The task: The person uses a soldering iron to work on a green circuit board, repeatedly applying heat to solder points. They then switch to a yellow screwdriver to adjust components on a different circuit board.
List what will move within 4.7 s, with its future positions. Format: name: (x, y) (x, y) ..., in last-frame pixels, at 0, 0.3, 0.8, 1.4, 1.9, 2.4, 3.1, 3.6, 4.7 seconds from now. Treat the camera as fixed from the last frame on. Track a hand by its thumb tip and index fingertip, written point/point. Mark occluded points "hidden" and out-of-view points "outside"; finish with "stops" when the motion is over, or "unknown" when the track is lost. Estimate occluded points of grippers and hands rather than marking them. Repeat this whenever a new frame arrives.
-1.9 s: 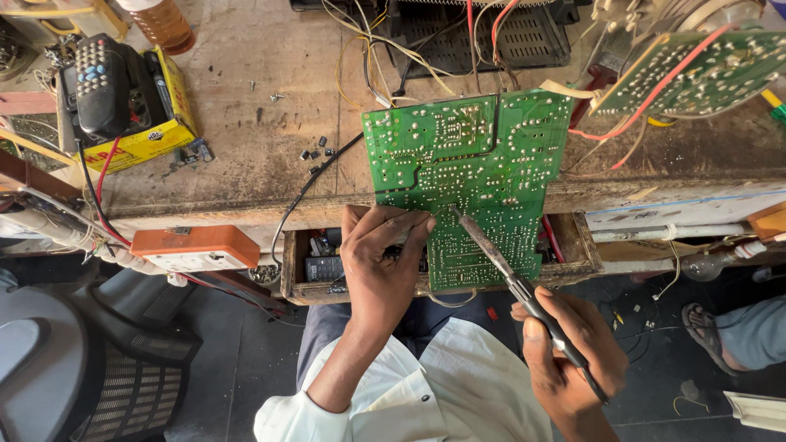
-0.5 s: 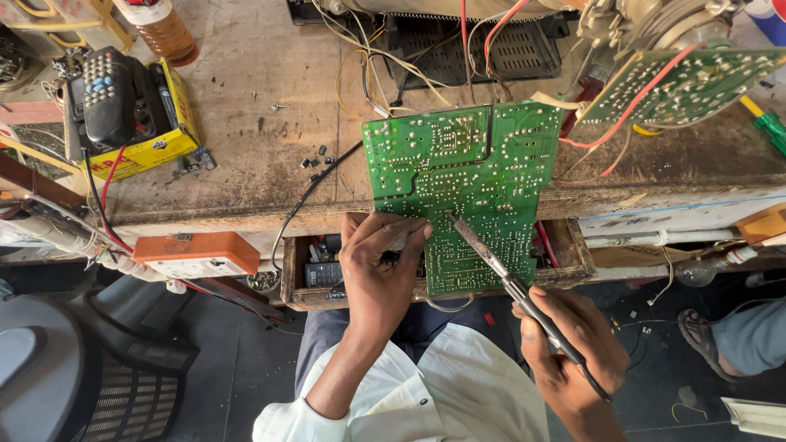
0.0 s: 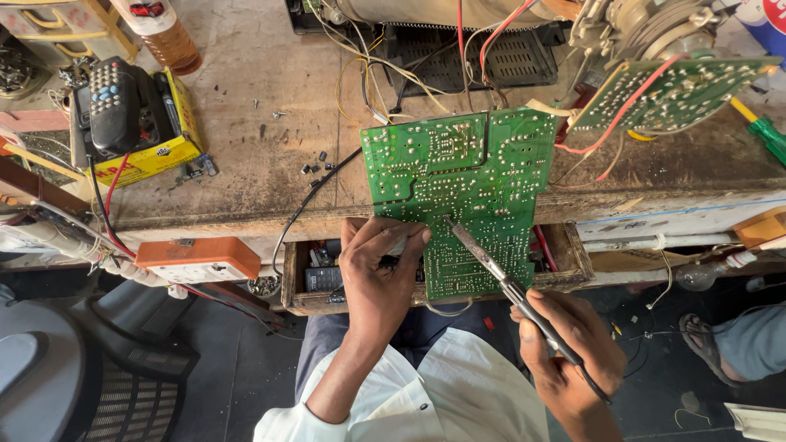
soldering iron with black handle: (513, 291) (512, 292) (510, 291) (511, 292) (514, 292) (515, 291) (507, 316) (457, 309) outside
small round white solder spool: hidden hidden hidden hidden hidden hidden (347, 267) hidden (633, 103)
left hand: (425, 235)/(420, 224) (425, 235)/(419, 225) (424, 235)/(419, 225) (425, 235)/(419, 224) (426, 236)/(421, 225) (426, 235)/(422, 226) (381, 258)/(373, 246) (196, 382)/(191, 376) (655, 100)/(646, 101)
right hand: (528, 317)/(537, 289) (527, 317)/(536, 290) (525, 319)/(534, 291) (525, 319)/(535, 290) (527, 317)/(538, 291) (529, 315)/(539, 290) (523, 336)/(528, 306) (463, 343)/(463, 317) outside

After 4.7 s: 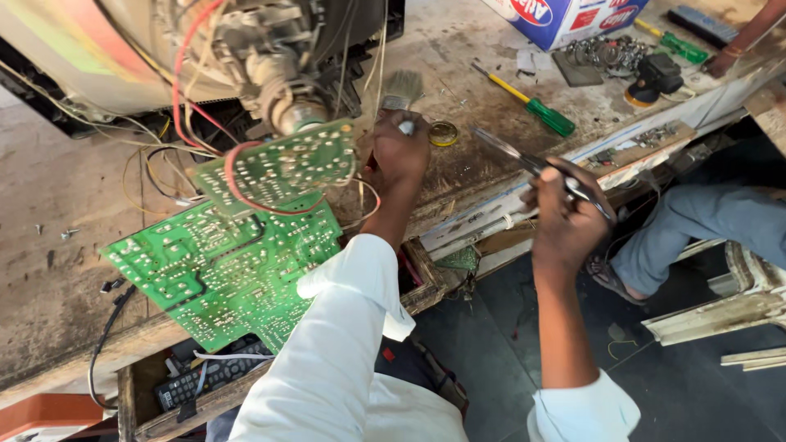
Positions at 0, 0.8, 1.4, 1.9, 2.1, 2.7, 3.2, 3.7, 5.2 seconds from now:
soldering iron with black handle: (538, 166) (498, 145) (491, 142) (479, 134) (478, 137) (478, 142) (541, 185) (328, 368) (285, 378)
large green circuit board: (239, 273) (239, 273) (239, 273) (239, 273) (239, 273) (239, 273) (239, 273) (269, 273) (271, 266)
small round white solder spool: (407, 126) (420, 123) hidden hidden hidden hidden hidden hidden (186, 365)
left hand: (421, 119)/(416, 122) (436, 122)/(432, 126) (432, 125)/(429, 126) (430, 127)/(428, 122) (427, 122)/(424, 114) (422, 118)/(418, 118) (371, 311)/(369, 306) (206, 346)/(202, 342) (210, 338)/(202, 335)
right hand: (550, 176)/(554, 165) (508, 151)/(508, 143) (501, 147)/(502, 139) (488, 138)/(490, 131) (480, 139)/(484, 133) (488, 151)/(485, 144) (552, 256)/(551, 246) (344, 383)/(347, 352) (296, 393)/(293, 362)

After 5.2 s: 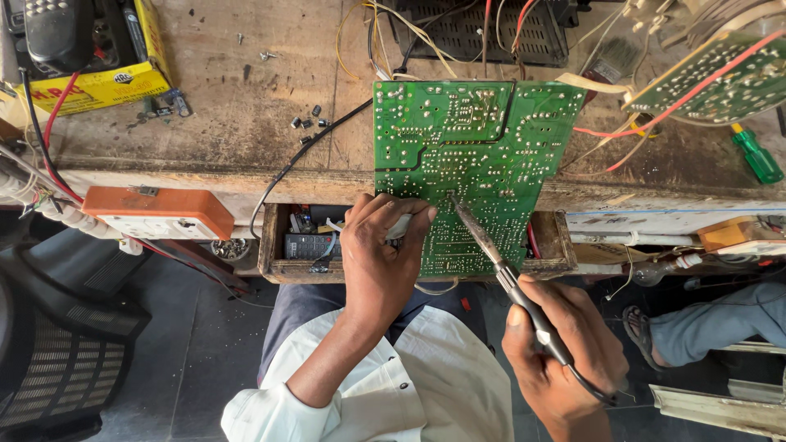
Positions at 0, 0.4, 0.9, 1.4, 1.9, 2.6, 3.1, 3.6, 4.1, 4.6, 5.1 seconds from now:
soldering iron with black handle: (512, 284) (507, 281) (509, 280) (509, 279) (507, 279) (514, 282) (513, 278) (515, 278) (520, 279) (519, 277) (527, 269)
right hand: (517, 302)/(535, 273) (510, 303)/(529, 275) (515, 301)/(534, 275) (515, 300)/(533, 274) (516, 301)/(534, 274) (520, 300)/(538, 274) (519, 297)/(538, 272) (524, 299)/(543, 272) (527, 299)/(547, 273) (525, 294)/(543, 269) (531, 288)/(549, 259)

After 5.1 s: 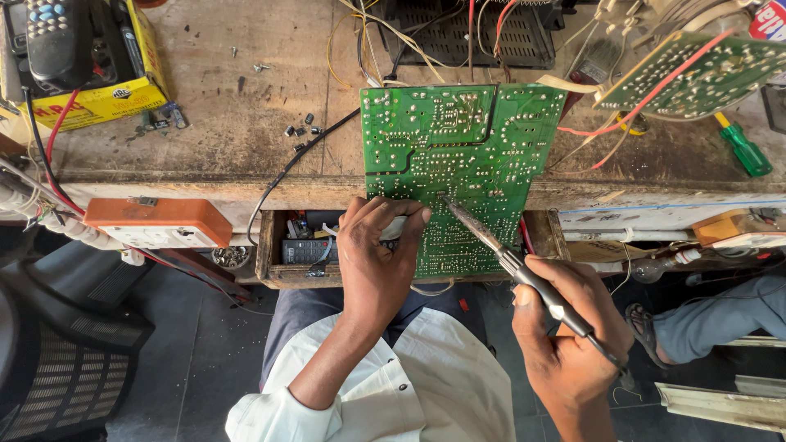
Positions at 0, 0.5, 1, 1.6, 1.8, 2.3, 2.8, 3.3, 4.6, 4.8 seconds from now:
soldering iron with black handle: (516, 269) (517, 271) (499, 294) (476, 288) (474, 286) (471, 285) (465, 284) (508, 265) (502, 271) (508, 277)
small round white solder spool: (393, 228) (393, 230) (320, 222) (341, 230) (345, 232) stops
left hand: (427, 216)/(420, 209) (426, 217)/(421, 211) (347, 186)/(353, 213) (372, 214)/(370, 219) (382, 227)/(368, 223) (383, 226)/(371, 223) stops
right hand: (521, 287)/(537, 259) (524, 289)/(538, 259) (509, 323)/(521, 303) (478, 317)/(481, 305) (476, 315)/(476, 304) (472, 310)/(470, 303) (460, 310)/(457, 297) (482, 303)/(485, 296) (486, 303)/(488, 288) (503, 309)/(511, 293)

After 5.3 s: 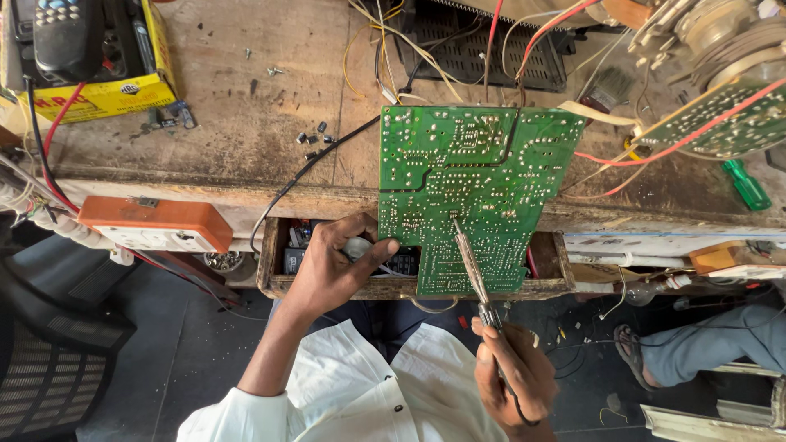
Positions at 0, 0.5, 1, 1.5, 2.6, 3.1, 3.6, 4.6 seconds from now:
soldering iron with black handle: (486, 309) (484, 308) (481, 309) (475, 308) (474, 307) (466, 305) (459, 304) (462, 311)
small round white solder spool: (357, 248) (357, 248) (357, 247) (361, 251) (361, 251) (363, 255) (368, 263) (366, 263)
left hand: (395, 246)/(383, 242) (395, 246)/(382, 243) (395, 246)/(384, 241) (397, 251)/(381, 249) (397, 250)/(381, 247) (397, 255)/(384, 250) (405, 261)/(381, 267) (404, 264)/(380, 262)
right hand: (486, 339)/(489, 321) (483, 339)/(485, 321) (479, 337)/(480, 322) (467, 334)/(469, 325) (469, 332)/(468, 321) (457, 331)/(458, 322) (446, 324)/(450, 319) (450, 333)/(454, 327)

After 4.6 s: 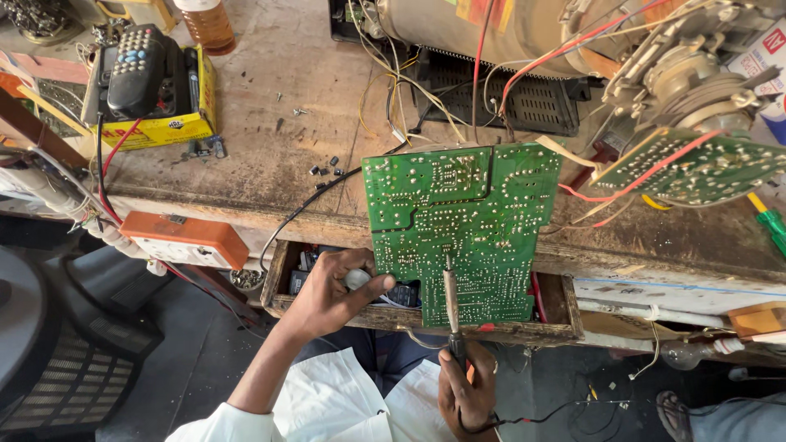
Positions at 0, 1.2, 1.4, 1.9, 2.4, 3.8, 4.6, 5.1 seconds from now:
soldering iron with black handle: (456, 338) (456, 341) (456, 339) (449, 335) (457, 333) (461, 346) outside hidden
left hand: (392, 283)/(372, 281) (390, 285)/(370, 283) (390, 285)/(372, 281) (389, 284)/(374, 278) (389, 282)/(372, 280) (382, 286)/(365, 278) (320, 161)/(315, 148) (415, 131)/(408, 106)
right hand: (444, 360)/(445, 352) (448, 366)/(446, 356) (446, 365)/(445, 352) (436, 353)/(435, 347) (445, 357)/(443, 350) (457, 377)/(457, 367) outside outside

